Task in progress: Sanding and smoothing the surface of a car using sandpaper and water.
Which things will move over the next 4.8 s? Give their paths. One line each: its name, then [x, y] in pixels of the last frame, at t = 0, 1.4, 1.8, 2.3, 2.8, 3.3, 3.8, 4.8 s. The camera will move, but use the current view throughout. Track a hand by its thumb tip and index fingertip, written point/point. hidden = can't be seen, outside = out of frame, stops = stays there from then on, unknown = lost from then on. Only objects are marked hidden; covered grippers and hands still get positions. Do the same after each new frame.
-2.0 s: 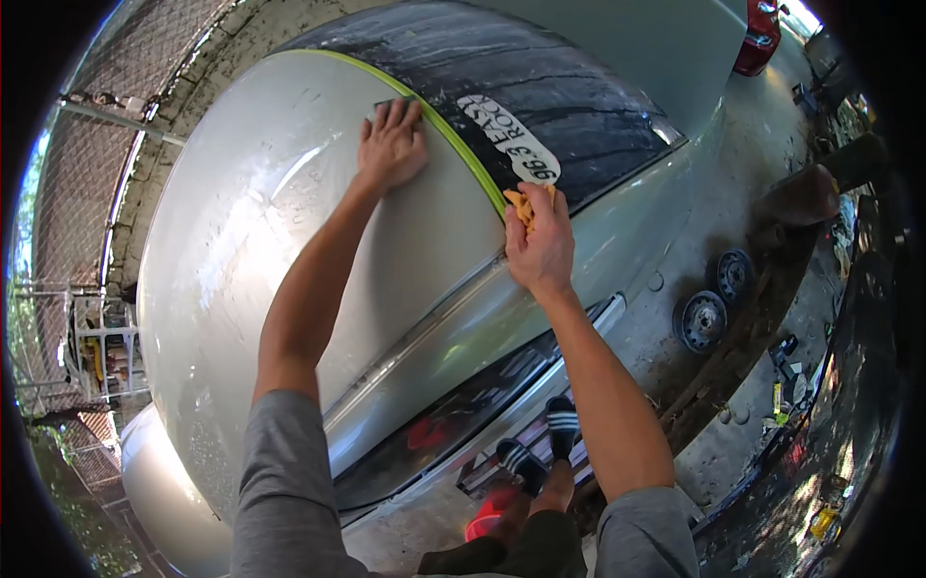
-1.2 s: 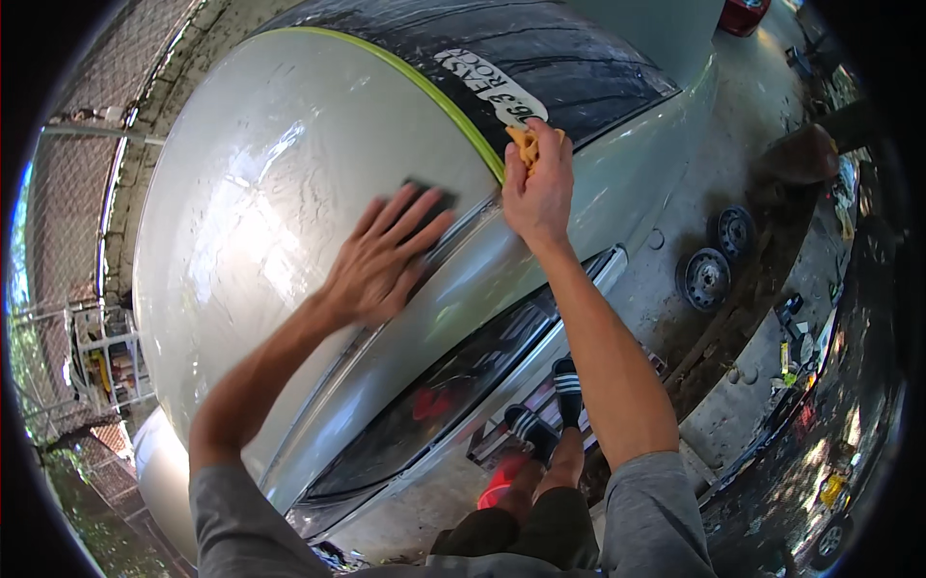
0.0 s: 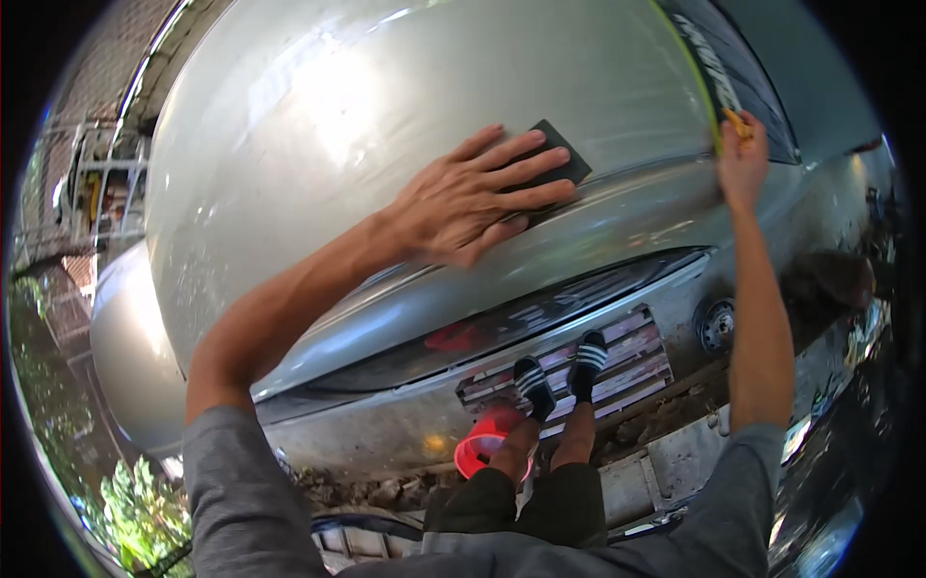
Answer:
black sandpaper piece: [551, 162] [509, 165] [628, 128] [654, 110] [626, 11] outside [421, 134] [335, 155]
orange cloth: [739, 126] [730, 127] [727, 128] [725, 127] [714, 130] [713, 129] [665, 69] [694, 82]
left hand: [494, 230]/[542, 194] [497, 211]/[545, 177] [598, 165]/[639, 145] [636, 134]/[667, 114] [633, 39]/[643, 23] [598, 33]/[612, 8] [446, 157]/[429, 106] [357, 177]/[344, 141]
right hand: [722, 118]/[735, 109] [718, 128]/[729, 111] [710, 127]/[722, 112] [711, 132]/[724, 116] [700, 136]/[714, 116] [702, 138]/[715, 115] [650, 80]/[651, 68] [669, 85]/[667, 67]

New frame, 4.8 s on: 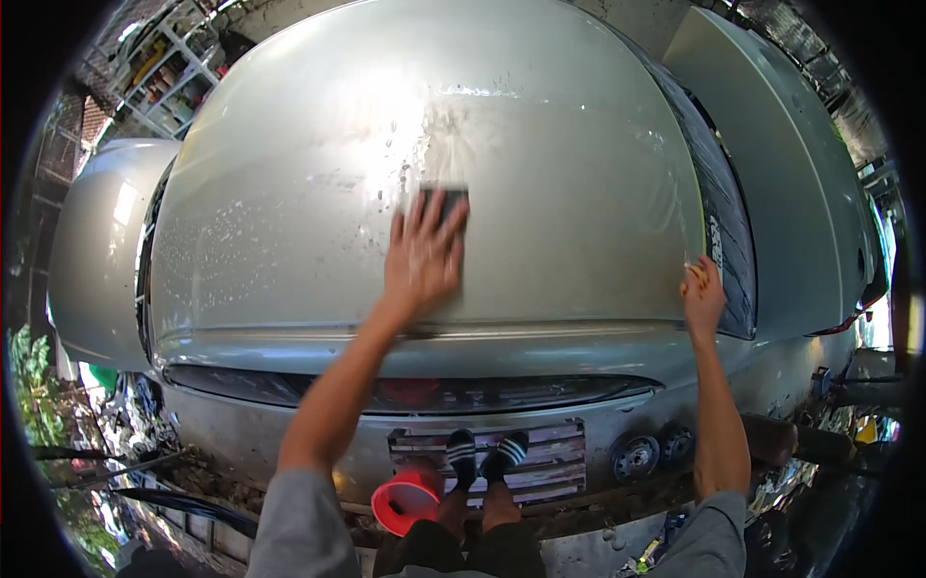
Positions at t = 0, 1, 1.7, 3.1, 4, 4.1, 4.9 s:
black sandpaper piece: [446, 204] [458, 120] [510, 111] [445, 100] [503, 227] [501, 225] [577, 126]
orange cloth: [699, 273] [685, 299] [683, 305] [674, 300] [681, 306] [679, 306] [667, 291]
left hand: [454, 233]/[457, 198] [459, 159]/[465, 128] [478, 135]/[498, 118] [433, 142]/[446, 116] [527, 201]/[530, 168] [529, 212]/[532, 177] [579, 155]/[587, 126]
right hand: [682, 270]/[686, 256] [679, 294]/[692, 289] [678, 300]/[690, 292] [669, 299]/[683, 287] [672, 301]/[687, 291] [674, 303]/[689, 293] [659, 288]/[676, 280]

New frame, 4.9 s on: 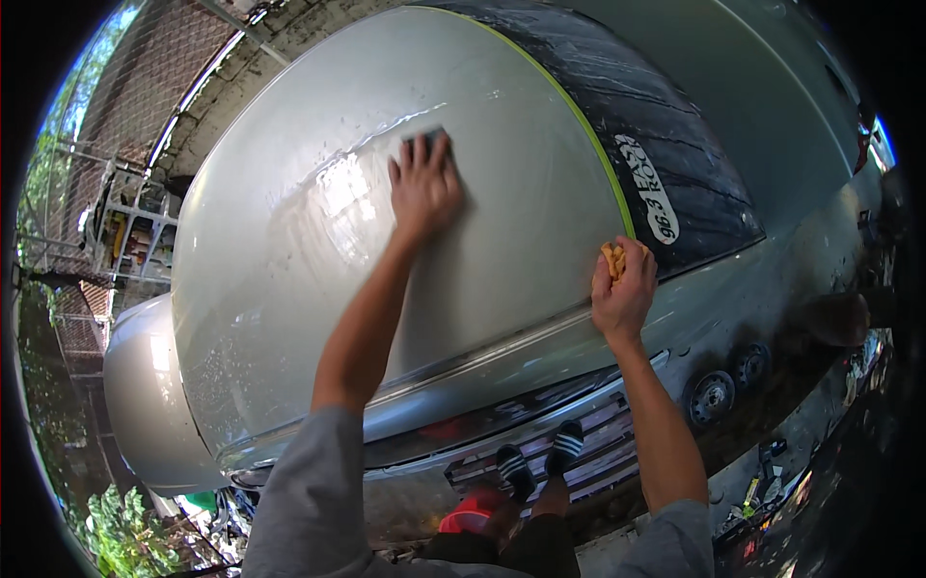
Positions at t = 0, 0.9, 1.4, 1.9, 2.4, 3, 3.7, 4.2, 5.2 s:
black sandpaper piece: [430, 143] [555, 151] [524, 83] [603, 218] [348, 249] [311, 221] [398, 161] [578, 163] [463, 134]
orange cloth: [613, 259] [627, 273] [605, 268] [655, 271] [662, 254] [652, 259] [642, 269] [640, 265] [625, 270]
left hand: [447, 169]/[441, 135] [563, 183]/[565, 148] [542, 99]/[541, 79] [605, 273]/[619, 232] [375, 274]/[362, 240] [336, 243]/[321, 213] [410, 198]/[413, 161] [579, 203]/[593, 169] [464, 167]/[473, 131]
right hand: [601, 260]/[618, 240] [614, 278]/[634, 255] [592, 276]/[612, 248] [645, 262]/[670, 248] [651, 246]/[671, 232] [641, 252]/[659, 238] [633, 265]/[651, 247] [629, 261]/[648, 242] [615, 272]/[636, 249]

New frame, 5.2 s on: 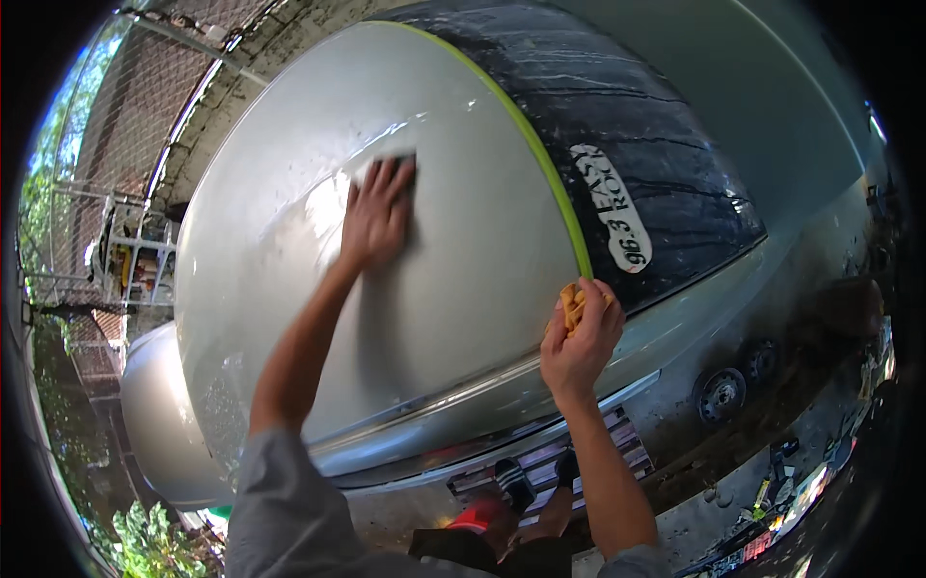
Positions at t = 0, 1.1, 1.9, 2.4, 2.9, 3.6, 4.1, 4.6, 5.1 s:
black sandpaper piece: [398, 168] [537, 237] [430, 359] [333, 355] [453, 197] [321, 335] [216, 418] hidden hidden
orange cloth: [574, 305] [634, 294] [637, 274] [625, 294] [594, 290] [474, 316] [252, 388] [293, 366] [293, 366]
red plastic bucket: [476, 520] [476, 520] [476, 520] [476, 520] [476, 520] [476, 520] [476, 520] [476, 520] [493, 539]
left hand: [403, 203]/[408, 162] [542, 298]/[556, 251] [420, 393]/[457, 368] [358, 388]/[357, 349] [481, 230]/[476, 180] [366, 335]/[350, 302] [251, 395]/[228, 382] [317, 492]/[286, 491] [463, 549]/[474, 545]
right hand: [563, 306]/[586, 280] [618, 285]/[644, 270] [618, 271]/[646, 256] [614, 286]/[638, 269] [583, 282]/[611, 265] [457, 323]/[466, 290] [259, 389]/[242, 372] [343, 493]/[326, 483] [500, 519]/[508, 516]

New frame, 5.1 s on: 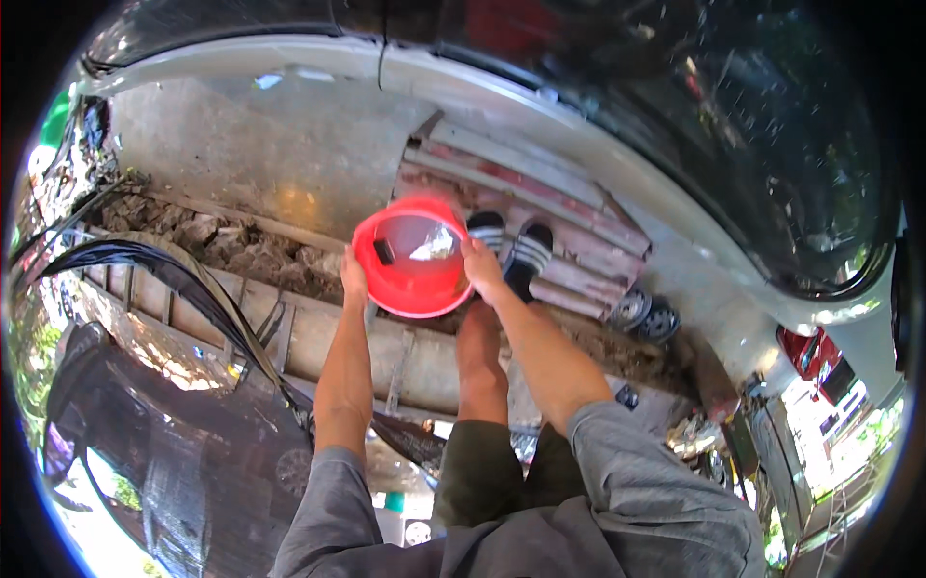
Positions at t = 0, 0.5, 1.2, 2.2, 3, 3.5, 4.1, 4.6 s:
red plastic bucket: [414, 259] [452, 253] [556, 259] [670, 330] [610, 298] stops
left hand: [348, 247]/[359, 247] [421, 223]/[406, 214] [607, 265]/[599, 256] [799, 349]/[772, 391] unknown
right hand: [464, 238]/[462, 239] [520, 276]/[522, 272] [622, 317]/[612, 312] unknown

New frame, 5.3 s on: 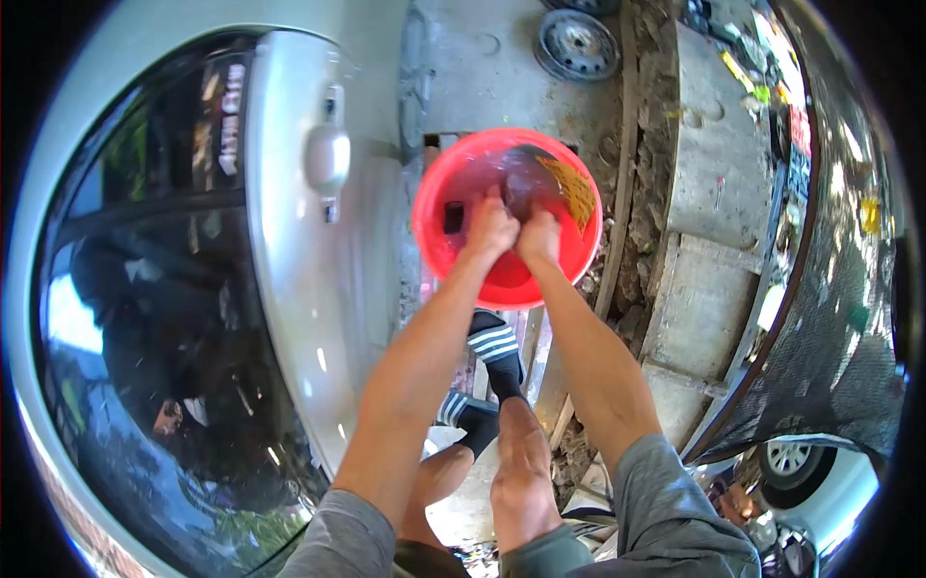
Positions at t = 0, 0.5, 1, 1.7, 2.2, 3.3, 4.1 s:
black sandpaper piece: [517, 195] [138, 459] outside [105, 508] [85, 477] [79, 476] [108, 500]
orange cloth: [308, 330] [127, 459] [144, 510] [146, 514] [120, 498] [154, 511] [161, 525]
left hand: [505, 204]/[504, 198] [142, 452]/[152, 418] outside/[179, 575] [138, 523]/[134, 530] [117, 511]/[110, 511] [150, 522]/[150, 527] [158, 531]/[151, 534]
right hand: [522, 221]/[523, 214] [134, 529]/[100, 487] [151, 537]/[133, 519] [112, 493]/[96, 484] [112, 486]/[87, 465] [103, 480]/[86, 462] [119, 495]/[102, 481]

